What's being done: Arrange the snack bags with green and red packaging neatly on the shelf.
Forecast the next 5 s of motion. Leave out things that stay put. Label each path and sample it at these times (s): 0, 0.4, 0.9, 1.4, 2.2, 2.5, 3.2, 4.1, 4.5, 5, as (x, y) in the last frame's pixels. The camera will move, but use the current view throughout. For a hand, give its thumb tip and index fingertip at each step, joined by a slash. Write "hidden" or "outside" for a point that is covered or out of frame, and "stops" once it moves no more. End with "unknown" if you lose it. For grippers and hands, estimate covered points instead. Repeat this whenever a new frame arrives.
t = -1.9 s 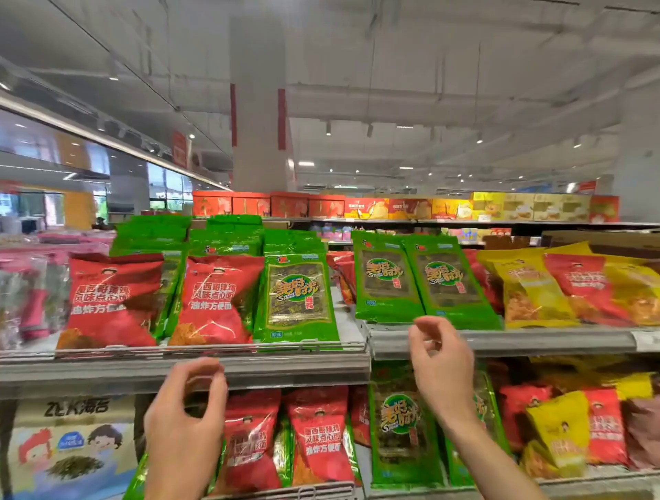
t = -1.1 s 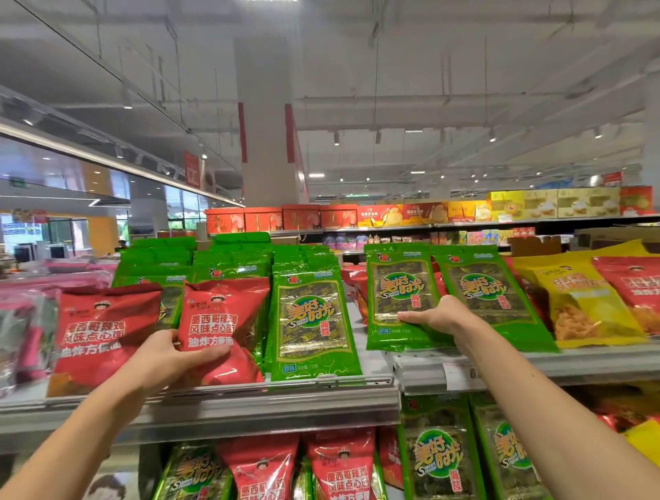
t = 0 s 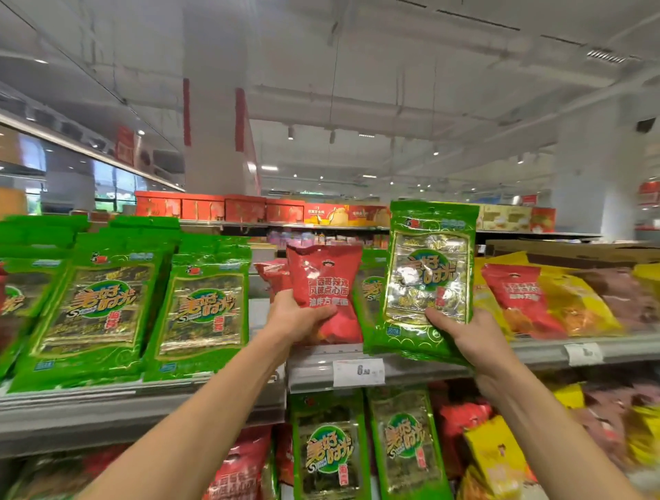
red noodle snack bag: (325, 291) (321, 296) (342, 297) stops
green seaweed pack: (426, 278) (405, 282) (238, 260) (88, 303) (99, 309) stops
red noodle snack bag: outside outside outside outside outside outside (151, 272) (313, 298) (351, 279) (413, 295)
green seaweed pack: (371, 289) (371, 289) (371, 289) (371, 289) (371, 289) (371, 289) (371, 289) (391, 295) (439, 255) (518, 280)
left hand: (337, 310)/(325, 301) (331, 299)/(321, 307) (108, 375)/(92, 382) (5, 401)/(7, 398) outside outside (172, 307)/(167, 299) (347, 310)/(314, 310) (385, 289)/(358, 289) (441, 305)/(411, 303)
right hand: (422, 308)/(438, 311) (403, 314)/(416, 312) (229, 299)/(249, 288) (62, 330)/(139, 315) (89, 344)/(120, 343) (95, 349)/(120, 351) (295, 316)/(305, 324) (388, 306)/(408, 302) (439, 275)/(454, 272) (516, 302)/(521, 296)

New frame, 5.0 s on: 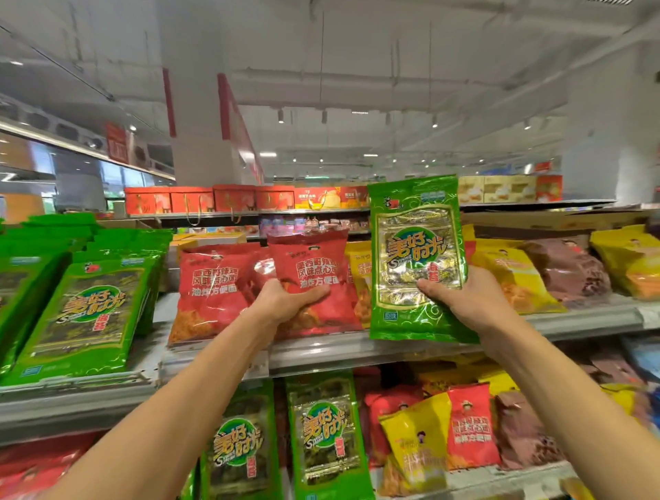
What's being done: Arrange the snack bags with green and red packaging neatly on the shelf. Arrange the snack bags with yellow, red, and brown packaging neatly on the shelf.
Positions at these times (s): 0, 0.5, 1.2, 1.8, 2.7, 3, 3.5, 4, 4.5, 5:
red noodle snack bag: (315, 280) (305, 287) stops
green seaweed pack: (418, 258) (395, 270) (139, 266) outside outside outside hidden hidden hidden hidden
yellow snack bag: (360, 278) (360, 278) (360, 278) (360, 278) (360, 278) (360, 278) (360, 278) (360, 278) (386, 283) (390, 283)
left hand: (332, 290)/(315, 289) (320, 302)/(294, 311) outside outside outside outside (230, 333)/(229, 339) (409, 316)/(383, 299) (413, 287)/(357, 270) (417, 289)/(389, 298)
right hand: (414, 283)/(429, 275) (391, 294)/(408, 288) (120, 296)/(175, 284) outside outside outside (286, 335)/(290, 344) (510, 357)/(519, 365) (439, 279)/(451, 278) (424, 286)/(434, 269)

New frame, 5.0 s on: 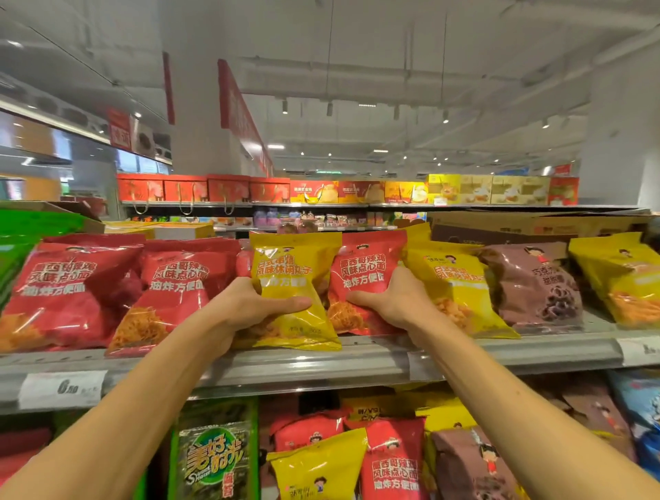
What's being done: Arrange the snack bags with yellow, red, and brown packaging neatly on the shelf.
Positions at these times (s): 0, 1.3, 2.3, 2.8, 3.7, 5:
yellow snack bag: (291, 290) (381, 277) (375, 286) stops
red noodle snack bag: (366, 280) (490, 274) (273, 280) (267, 288) (306, 298) (306, 298)
brown chocolate snack bag: (534, 286) (534, 286) (534, 286) (534, 286) (534, 286) (607, 266)
yellow snack bag: (624, 278) (624, 278) (624, 278) (624, 278) (624, 278) outside
left hand: (314, 301)/(291, 308) (400, 284)/(357, 316) (218, 344)/(201, 350) (243, 348)/(234, 350) (583, 298)/(549, 280) (659, 286)/(579, 264)
right hand: (340, 296)/(363, 275) (472, 295)/(477, 280) (251, 304)/(277, 288) (271, 301)/(303, 303) outside outside

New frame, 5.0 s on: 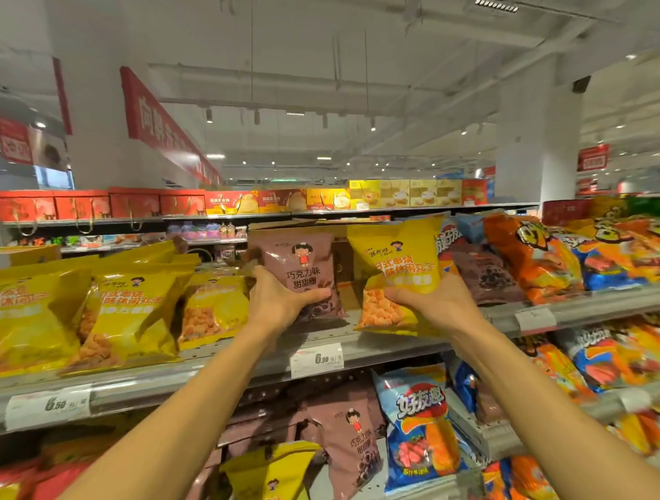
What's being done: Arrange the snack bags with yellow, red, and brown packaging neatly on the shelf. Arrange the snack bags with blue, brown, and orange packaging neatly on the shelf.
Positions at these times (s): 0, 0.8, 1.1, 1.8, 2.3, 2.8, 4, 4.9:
brown chocolate snack bag: (299, 275) (350, 282) stops
yellow snack bag: (400, 275) (385, 283) (288, 268) (213, 292) stops
blue chip bag: (449, 245) (449, 245) (449, 245) (449, 245) (449, 245) (449, 245) (423, 250) (488, 263)
brown chocolate snack bag: (485, 274) (485, 274) (485, 274) (485, 274) (485, 274) (485, 274) (494, 253) (612, 265)
left hand: (332, 293)/(281, 275) (328, 292)/(302, 291) (224, 344)/(200, 342) (194, 347)/(177, 345) (315, 320)/(310, 327) (462, 286)/(419, 268) (458, 271)/(430, 268) (524, 281)/(508, 286)
right hand: (381, 292)/(396, 286) (370, 302)/(382, 294) (271, 290)/(288, 276) (186, 317)/(226, 319) (335, 306)/(347, 300) (516, 286)/(525, 288) (485, 268)/(492, 258) (589, 281)/(597, 271)

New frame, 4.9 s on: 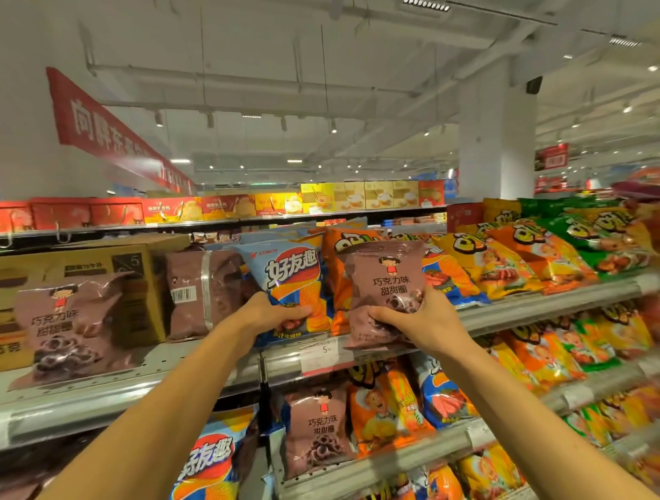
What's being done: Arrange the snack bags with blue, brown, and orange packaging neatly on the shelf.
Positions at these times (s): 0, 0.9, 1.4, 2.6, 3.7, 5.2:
brown chocolate snack bag: (385, 292) (206, 288) (195, 304) stops
orange potato snack bag: (342, 263) (342, 263) (342, 263) (369, 277) (436, 262) (439, 268)
blue chip bag: (445, 276) (445, 276) (445, 276) (442, 275) (528, 251) (372, 274)
left hand: (314, 310)/(300, 316) (129, 366)/(132, 359) (130, 362)/(130, 358) (396, 284)/(368, 292) (458, 272)/(433, 275) (362, 321)/(346, 324)
right hand: (367, 310)/(392, 295) (172, 314)/(231, 287) (155, 331)/(227, 305) (429, 272)/(449, 280) (510, 260)/(525, 269) (357, 289)/(369, 297)

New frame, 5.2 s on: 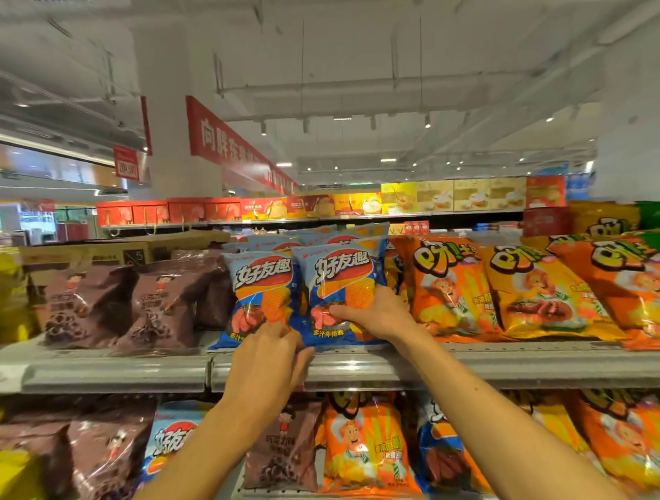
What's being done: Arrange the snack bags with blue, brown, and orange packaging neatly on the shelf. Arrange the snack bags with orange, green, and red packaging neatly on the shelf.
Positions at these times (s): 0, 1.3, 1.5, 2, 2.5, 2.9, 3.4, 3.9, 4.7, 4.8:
blue chip bag: (342, 291) (431, 294) stops
yellow potato snack bag: (538, 292) (538, 292) (549, 289) (565, 287) (627, 272) outside outside outside stops
orange potato snack bag: (624, 287) (624, 287) (646, 292) (645, 283) outside outside outside (604, 255) (603, 284) (603, 282)
left hand: (315, 343)/(303, 343) (577, 289)/(499, 288) (592, 290)/(554, 319) (590, 296)/(559, 318) (652, 288)/(610, 301) outside/(633, 302) outside/(627, 298) (564, 336)/(524, 341) (623, 311)/(606, 323) outside/(653, 316)
right hand: (328, 305)/(353, 315) outside outside/(657, 302) (649, 296)/(635, 281) outside outside outside (576, 276)/(586, 259) (585, 291)/(572, 291) (631, 282)/(611, 286)

